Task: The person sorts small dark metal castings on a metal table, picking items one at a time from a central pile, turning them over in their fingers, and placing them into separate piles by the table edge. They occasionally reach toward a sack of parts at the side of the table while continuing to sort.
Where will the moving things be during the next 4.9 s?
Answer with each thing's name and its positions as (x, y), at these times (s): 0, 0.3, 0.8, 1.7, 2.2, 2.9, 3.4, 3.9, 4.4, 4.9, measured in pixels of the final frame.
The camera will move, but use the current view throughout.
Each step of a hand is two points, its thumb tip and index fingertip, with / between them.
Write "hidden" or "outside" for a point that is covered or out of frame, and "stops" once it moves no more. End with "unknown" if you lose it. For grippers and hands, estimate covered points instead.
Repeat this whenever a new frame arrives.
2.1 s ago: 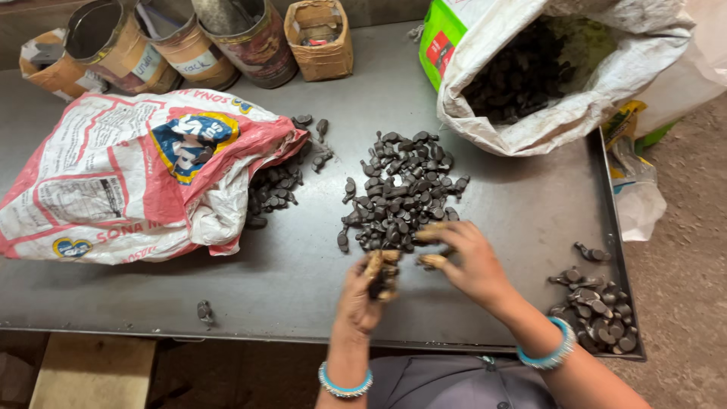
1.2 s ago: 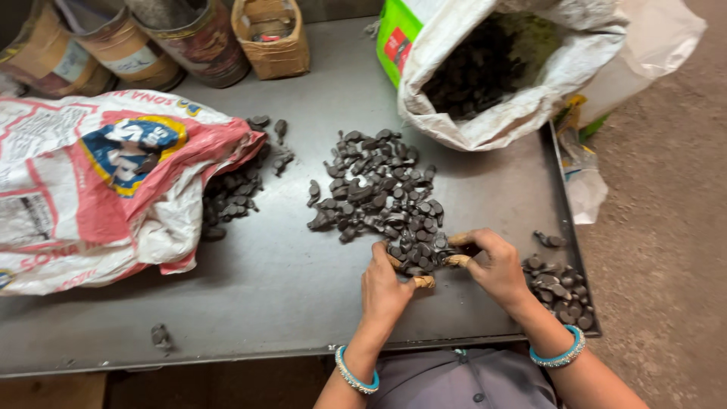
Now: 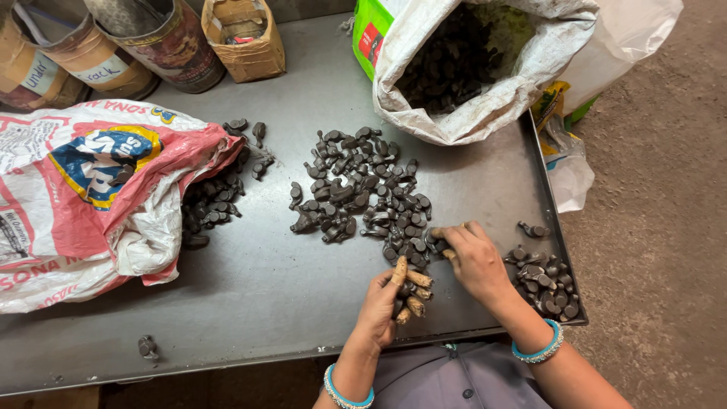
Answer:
handful of dark metal castings: (404, 295) (400, 296) (419, 295) (387, 295) (399, 302) (373, 292) (374, 292) (393, 290) (406, 289) (376, 286)
small bunch of dark metal castings: (443, 247) (462, 253) (463, 268) (458, 265) hidden hidden hidden hidden hidden hidden
small bunch of dark metal castings: hidden hidden hidden hidden hidden (441, 253) (448, 254) (459, 259) (457, 257) (465, 263)
left hand: (403, 266)/(417, 277) (402, 268)/(416, 277) (421, 264)/(435, 272) (383, 260)/(396, 271) (385, 271)/(408, 277) (352, 258)/(383, 266) (354, 259)/(386, 268) (377, 258)/(405, 268) (388, 258)/(416, 255) (358, 263)/(375, 257)
right hand: (450, 255)/(439, 233) (466, 257)/(464, 238) (468, 268)/(458, 254) (458, 264)/(452, 249) (431, 266)/(421, 245) (440, 267)/(441, 238) (450, 267)/(450, 241) (470, 254)/(459, 245) (457, 259)/(455, 242) (453, 264)/(456, 246)

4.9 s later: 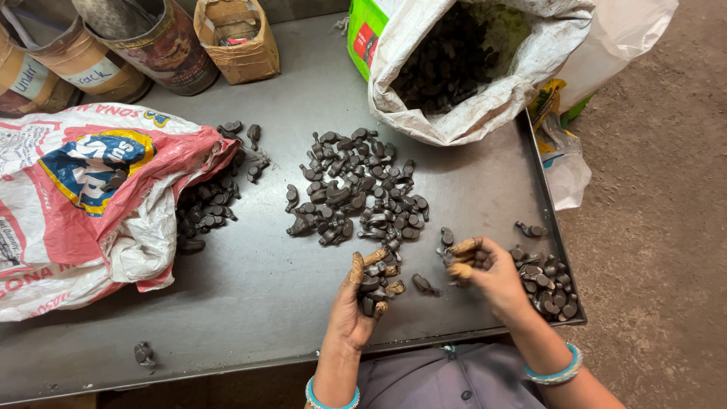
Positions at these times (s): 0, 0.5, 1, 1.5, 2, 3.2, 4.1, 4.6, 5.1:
handful of dark metal castings: (375, 287) (402, 261) hidden hidden hidden hidden hidden hidden hidden
small bunch of dark metal castings: (463, 264) (472, 246) (463, 197) (461, 265) (472, 263) (441, 265) hidden hidden hidden
handful of dark metal castings: hidden hidden hidden hidden hidden (403, 277) (379, 286) (382, 285) (399, 283)
left hand: (356, 264)/(373, 258) (385, 226)/(415, 224) (434, 182)/(426, 150) (391, 267)/(369, 210) (415, 268)/(390, 225) (415, 265)/(412, 261) (395, 283)/(386, 269) (394, 282)/(390, 268) (412, 273)/(415, 265)
right hand: (451, 265)/(454, 247) (480, 231)/(460, 232) (462, 208)/(444, 189) (455, 264)/(455, 244) (480, 249)/(462, 248) (447, 254)/(440, 251) (451, 270)/(448, 254) (444, 252)/(439, 233) (460, 275)/(460, 256)

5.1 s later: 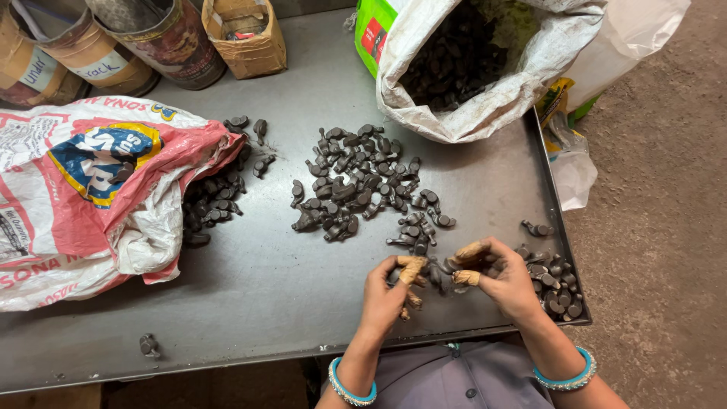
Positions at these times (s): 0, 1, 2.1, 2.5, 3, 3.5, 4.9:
handful of dark metal castings: (402, 281) (390, 279) (417, 288) (376, 272) (385, 280) (385, 281) hidden
small bunch of dark metal castings: hidden hidden hidden (427, 263) (438, 287) (465, 274) (601, 299)
cluster of dark metal castings: hidden hidden hidden (324, 217) (324, 217) (324, 217) (308, 209)
left hand: (415, 271)/(419, 262) (381, 245)/(397, 257) (406, 256)/(424, 266) (369, 250)/(382, 247) (385, 257)/(394, 247) (389, 258)/(400, 241) (308, 242)/(293, 178)
right hand: (464, 273)/(464, 254) (439, 276)/(440, 255) (454, 275)/(444, 257) (426, 282)/(431, 261) (435, 298)/(438, 270) (472, 260)/(453, 256) (577, 287)/(594, 292)

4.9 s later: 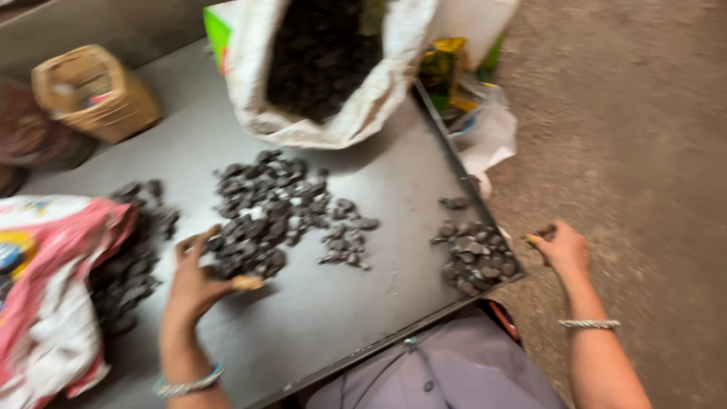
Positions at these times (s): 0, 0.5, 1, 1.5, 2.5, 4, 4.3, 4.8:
cluster of dark metal castings: (243, 250) (292, 263) (343, 263) (338, 256) (338, 256) hidden hidden hidden
small bunch of dark metal castings: hidden hidden hidden (407, 256) (377, 290) (376, 291) (407, 254) (568, 218)
left hand: (253, 283)/(219, 224) (314, 284)/(263, 248) (366, 279)/(317, 254) (373, 284)/(345, 260) (358, 275)/(369, 272) (347, 276)/(370, 275) (346, 284)/(339, 275) (322, 301)/(313, 282)
right hand: (522, 232)/(538, 231) (422, 248)/(422, 227) (392, 267)/(377, 247) (413, 250)/(411, 237) (393, 273)/(382, 253) (388, 278)/(376, 270) (413, 254)/(402, 235) (547, 228)/(556, 213)

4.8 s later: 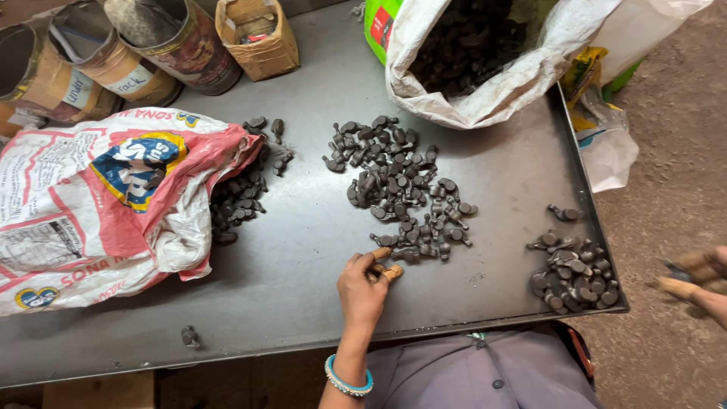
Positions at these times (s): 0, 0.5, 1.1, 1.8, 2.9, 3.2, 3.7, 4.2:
handful of dark metal castings: hidden hidden (421, 289) (371, 265) (427, 286) (408, 281) (422, 279) (427, 280)
small bunch of dark metal castings: hidden hidden hidden hidden (458, 230) (461, 241) (488, 254) (490, 257)
left hand: (385, 273)/(383, 253) (394, 265)/(392, 254) (430, 274)/(440, 272) (391, 250)/(380, 233) (417, 252)/(438, 264) (417, 269)/(421, 264) (432, 261)/(437, 250) (435, 266)/(442, 259)
right hand: (649, 276)/(665, 263) (594, 251)/(608, 239) (460, 273)/(443, 251) (442, 260)/(452, 232) (458, 244)/(451, 226) (472, 250)/(457, 235) (498, 253)/(491, 233) (500, 253)/(488, 237)

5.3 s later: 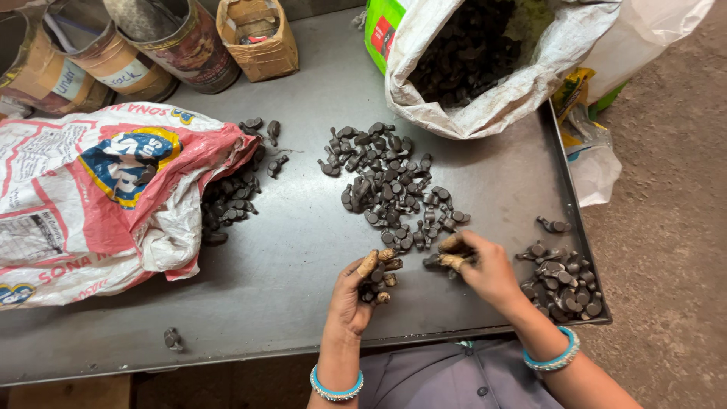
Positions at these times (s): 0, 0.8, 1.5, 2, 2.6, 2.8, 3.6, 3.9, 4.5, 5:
handful of dark metal castings: (376, 279) (425, 261) hidden hidden hidden hidden hidden hidden hidden hidden
small bunch of dark metal castings: (441, 261) (437, 223) (471, 235) (457, 263) hidden hidden hidden hidden hidden hidden
handful of dark metal castings: hidden hidden hidden (424, 274) (405, 272) (377, 260) (399, 264) (417, 285) (395, 276) (384, 268)
dark metal casting: hidden hidden hidden hidden hidden hidden (478, 254) (457, 232) (469, 256) (642, 289)
left hand: (371, 257)/(385, 255) (411, 235)/(434, 236) (463, 229)/(456, 187) (434, 266)/(432, 259) (424, 257)/(423, 253) (396, 258)/(379, 235) (411, 261)/(403, 246) (405, 255)/(421, 261) (391, 250)/(398, 255) (401, 255)/(398, 239)
right hand: (447, 259)/(445, 246) (455, 237)/(437, 214) (486, 237)/(490, 219) (468, 258)/(457, 247) (460, 232)/(457, 207) (455, 229)/(462, 212) (487, 243)/(467, 241) (466, 244)/(453, 219) (479, 264)/(476, 243) (669, 298)/(659, 277)

